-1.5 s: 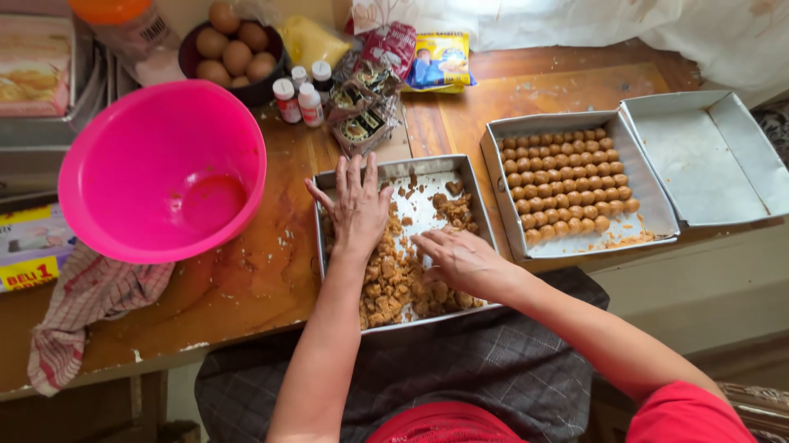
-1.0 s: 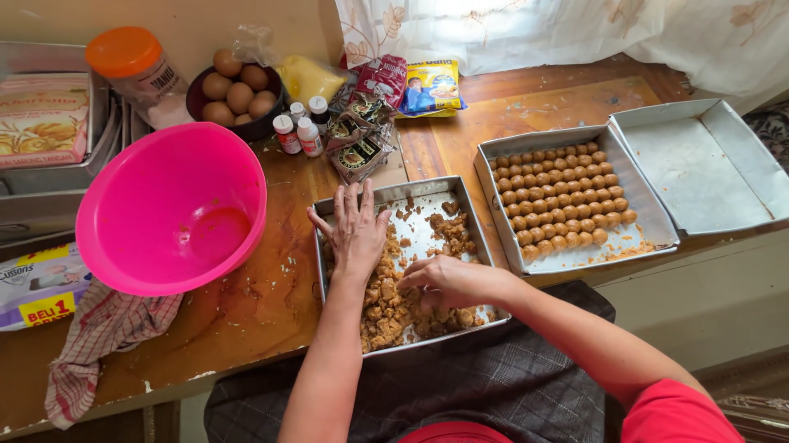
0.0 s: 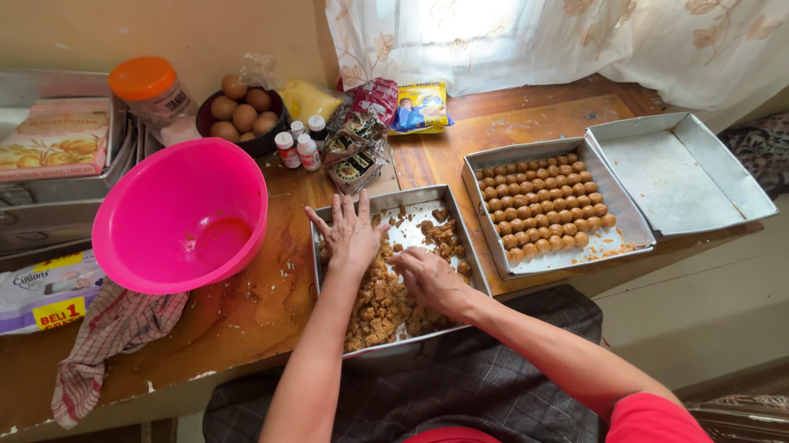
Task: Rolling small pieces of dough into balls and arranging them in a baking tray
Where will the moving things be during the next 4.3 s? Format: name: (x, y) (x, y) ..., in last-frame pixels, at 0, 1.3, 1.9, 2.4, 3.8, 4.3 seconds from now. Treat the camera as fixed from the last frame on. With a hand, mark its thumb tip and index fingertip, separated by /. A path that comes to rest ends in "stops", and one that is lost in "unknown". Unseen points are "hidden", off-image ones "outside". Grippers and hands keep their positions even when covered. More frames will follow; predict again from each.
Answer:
left hand: (383, 223)/(363, 190) (370, 212)/(362, 195) (370, 215)/(362, 195) stops
right hand: (406, 270)/(394, 269) (396, 236)/(388, 230) (397, 231)/(395, 231) (395, 228)/(394, 229) (396, 226)/(405, 237) (397, 224)/(400, 229)

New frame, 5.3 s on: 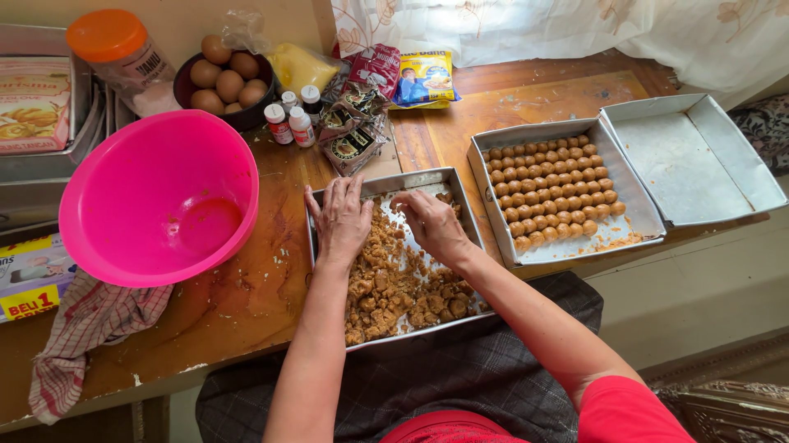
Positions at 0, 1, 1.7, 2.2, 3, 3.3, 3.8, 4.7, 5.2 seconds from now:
right hand: (401, 205)/(393, 201) (397, 205)/(408, 211) (406, 202)/(404, 203) (404, 207)/(421, 225) (400, 204)/(401, 198) (406, 200)/(406, 206) (410, 199)/(404, 197) (411, 200)/(409, 203) (421, 192)/(426, 216)

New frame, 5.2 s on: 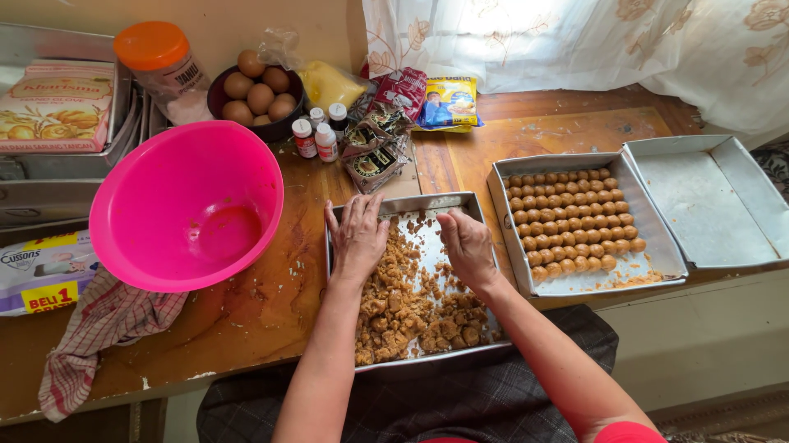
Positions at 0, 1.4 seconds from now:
left hand: (385, 222)/(380, 195) (371, 227)/(410, 211)
right hand: (441, 215)/(444, 238) (420, 336)/(408, 240)

